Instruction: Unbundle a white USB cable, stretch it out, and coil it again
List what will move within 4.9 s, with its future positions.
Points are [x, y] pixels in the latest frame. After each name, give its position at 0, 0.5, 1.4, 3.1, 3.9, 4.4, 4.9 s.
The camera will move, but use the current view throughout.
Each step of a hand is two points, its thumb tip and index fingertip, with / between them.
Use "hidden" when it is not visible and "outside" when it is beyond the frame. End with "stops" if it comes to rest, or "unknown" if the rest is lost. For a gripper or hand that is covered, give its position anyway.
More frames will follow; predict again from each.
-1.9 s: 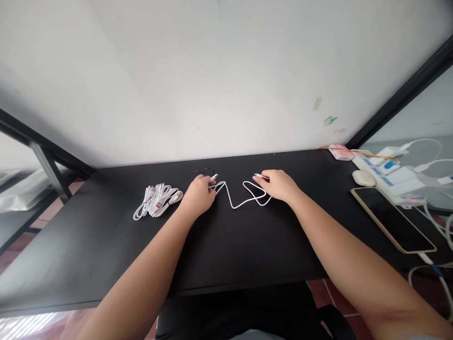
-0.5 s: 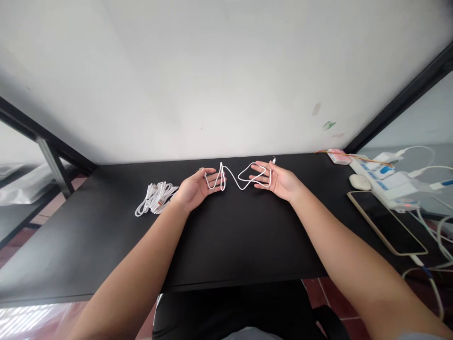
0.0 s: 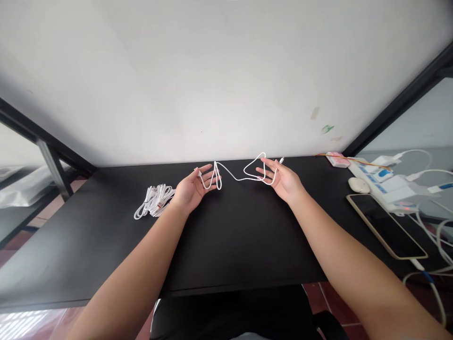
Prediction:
white USB cable: [238, 178] [237, 183] [237, 203] [231, 176] [221, 205] [220, 203] [232, 200]
left hand: [199, 168]/[212, 166] [190, 162]/[212, 168] [231, 183]/[213, 193] [210, 171]/[206, 194] unknown
right hand: [274, 160]/[265, 160] [275, 161]/[264, 158] [255, 169]/[259, 183] [282, 155]/[274, 164] [245, 182]/[241, 192] [245, 182]/[244, 193] [272, 160]/[267, 169]

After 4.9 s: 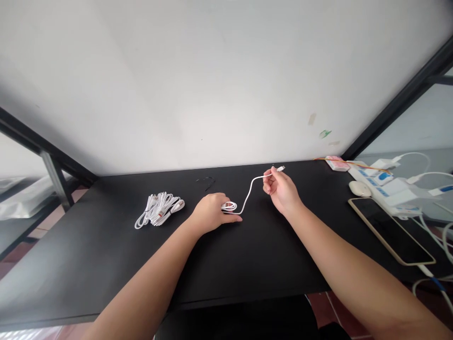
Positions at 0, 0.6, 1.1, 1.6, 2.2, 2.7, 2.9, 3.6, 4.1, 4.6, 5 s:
white USB cable: [234, 207] [223, 197] [231, 200] [231, 200] [236, 202] [239, 206] [245, 200] stops
black twist tie: [208, 180] [208, 180] [208, 180] [208, 180] [208, 180] [208, 180] hidden hidden hidden [232, 190] [234, 192]
left hand: [241, 217]/[225, 214] [241, 209]/[219, 201] [239, 209]/[241, 203] [236, 205]/[230, 210] [238, 208]/[231, 213] [243, 212]/[239, 212] [236, 201]/[231, 184] [220, 192]/[215, 185] [221, 191]/[221, 193] [234, 196]/[234, 200] [235, 197]/[236, 199]
right hand: [272, 166]/[267, 175] [244, 191]/[245, 197] [239, 201]/[236, 210] [238, 207]/[234, 195] [239, 201]/[241, 202] [239, 200]/[241, 205] [245, 191]/[248, 198] stops

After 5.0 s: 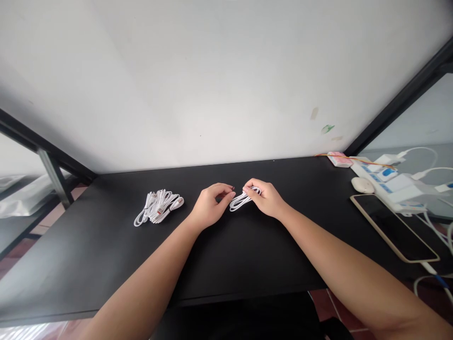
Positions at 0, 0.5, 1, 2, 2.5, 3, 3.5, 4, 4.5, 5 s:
white USB cable: [243, 198] [244, 198] [243, 198] [248, 190] [244, 198] stops
black twist tie: [233, 189] [229, 187] [235, 190] [226, 190] [237, 192] [238, 194] [239, 197] stops
left hand: [234, 195]/[235, 197] [231, 191]/[232, 192] [236, 195]/[236, 197] [225, 184]/[226, 187] [237, 196]/[237, 199] [239, 198]/[240, 198] [240, 203]/[238, 194] [237, 194]/[240, 191] [238, 199]/[240, 196] [240, 199]/[239, 196]
right hand: [244, 189]/[246, 194] [245, 185]/[247, 193] [245, 186]/[246, 193] [250, 178]/[250, 186] [245, 186]/[245, 192] stops

